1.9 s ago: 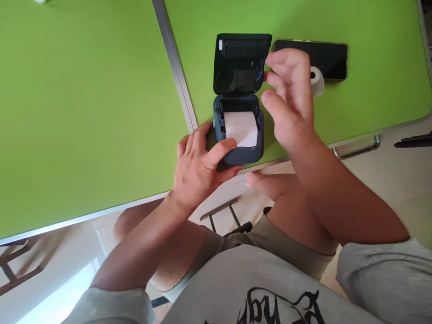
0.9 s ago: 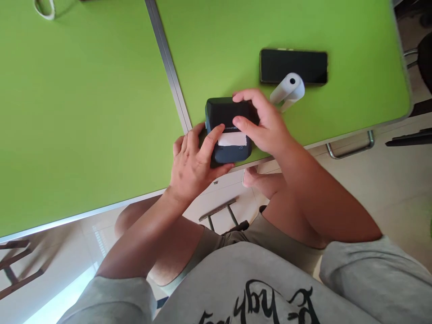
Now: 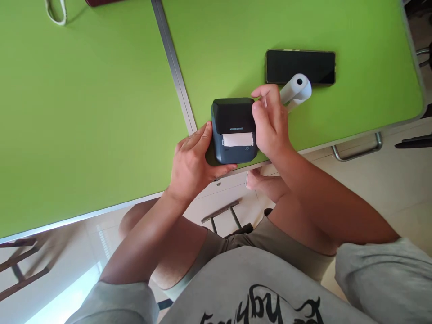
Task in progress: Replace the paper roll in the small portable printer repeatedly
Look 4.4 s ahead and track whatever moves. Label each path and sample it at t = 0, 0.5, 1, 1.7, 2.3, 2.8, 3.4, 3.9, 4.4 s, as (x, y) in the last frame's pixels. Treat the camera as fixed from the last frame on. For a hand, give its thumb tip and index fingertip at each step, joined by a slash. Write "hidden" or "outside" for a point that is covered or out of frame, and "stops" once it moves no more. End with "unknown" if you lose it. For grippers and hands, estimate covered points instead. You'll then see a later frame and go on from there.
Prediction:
thin paper roll with wide black core: (238, 139) (238, 139) (238, 139) (234, 127) (275, 126) (265, 103) (268, 98) stops
white paper roll with narrow core: (296, 90) (296, 90) (296, 90) (296, 90) (296, 90) (296, 90) (294, 89) (295, 91) (238, 110)
right hand: (255, 102)/(248, 103) (239, 135)/(248, 99) (242, 91)/(242, 85) (238, 123)/(225, 113) (259, 133)/(268, 128) (257, 113)/(259, 93) (281, 97)/(298, 67) (283, 98)/(295, 79) (238, 115)/(225, 107)

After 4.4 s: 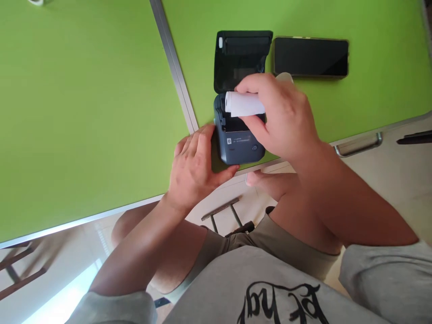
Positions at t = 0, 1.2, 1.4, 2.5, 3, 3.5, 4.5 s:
white paper roll with narrow core: (244, 103) (241, 125) (243, 137) stops
left hand: (242, 165)/(216, 126) (237, 163)/(233, 138) (236, 163)/(234, 138) (236, 166)/(229, 125) (236, 166)/(230, 124) (239, 167)/(230, 124) (249, 171)/(220, 116)

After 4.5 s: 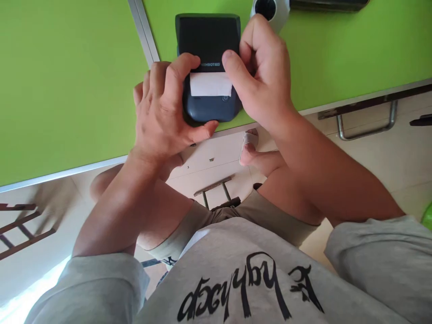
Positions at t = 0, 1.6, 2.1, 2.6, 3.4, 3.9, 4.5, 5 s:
left hand: (224, 134)/(192, 63) (214, 126)/(175, 58) (187, 42)/(174, 8) unknown
right hand: (221, 50)/(249, 64) (220, 47)/(247, 64) (231, 51)/(252, 72) (231, 55)/(251, 68) (220, 43)/(245, 77) (218, 37)/(248, 74) (213, 82)/(244, 71) unknown

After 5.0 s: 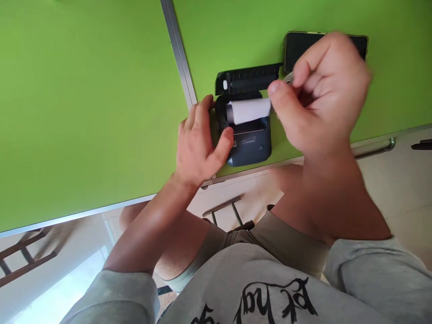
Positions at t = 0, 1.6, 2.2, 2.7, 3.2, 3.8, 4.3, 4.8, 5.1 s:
thin paper roll with wide black core: (289, 80) (289, 80) (289, 80) (287, 87) (293, 88) (252, 100) (249, 100) (245, 113) (245, 128)
white paper roll with narrow core: (248, 111) (348, 85) (341, 76) stops
left hand: (232, 129)/(221, 100) (228, 127)/(228, 100) (230, 128)/(229, 101) (231, 128)/(227, 101) (228, 125)/(227, 101) (227, 120)/(226, 102) (227, 120)/(222, 103) (228, 119)/(222, 103) (239, 130)/(215, 82)

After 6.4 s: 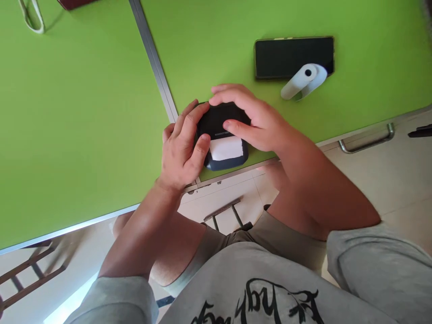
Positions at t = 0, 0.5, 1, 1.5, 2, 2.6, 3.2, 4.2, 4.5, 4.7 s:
thin paper roll with wide black core: (226, 148) (226, 148) (226, 148) (226, 148) (226, 148) (223, 129) (286, 70) (249, 85) stops
left hand: (210, 136)/(213, 103) (233, 177)/(198, 121) (229, 177)/(199, 125) (229, 173)/(203, 125) (224, 171)/(201, 126) (223, 170)/(201, 127) (224, 170)/(203, 127) (226, 168)/(202, 128) stops
right hand: (224, 127)/(207, 105) (232, 105)/(217, 99) (236, 103)/(227, 104) (248, 102)/(241, 98) (231, 117)/(240, 98) (229, 123)/(218, 118) (320, 66)/(266, 39) (244, 102)/(243, 69) (301, 80)/(303, 51) (294, 88)/(302, 54)

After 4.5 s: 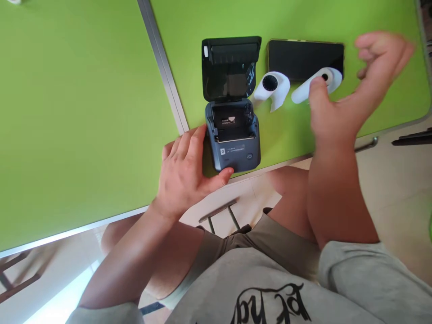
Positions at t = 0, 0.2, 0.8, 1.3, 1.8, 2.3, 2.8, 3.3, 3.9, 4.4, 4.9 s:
white paper roll with narrow core: (315, 86) (316, 84) (243, 112) (232, 124) (233, 138) (235, 135) (239, 148) stops
left hand: (238, 173)/(208, 128) (238, 171)/(208, 129) (239, 170)/(210, 129) (239, 171)/(209, 129) (236, 172)/(223, 132) (232, 172)/(226, 146) (232, 172)/(227, 145) (238, 172)/(226, 132) stops
right hand: (317, 85)/(326, 53) (305, 92)/(318, 58) (245, 123)/(239, 111) (241, 121)/(238, 130) (236, 153)/(241, 162) (254, 111)/(254, 77) (294, 71)/(277, 83) (242, 120)/(268, 133) (250, 120)/(271, 132) (244, 122)/(274, 134) (243, 118)/(273, 133)

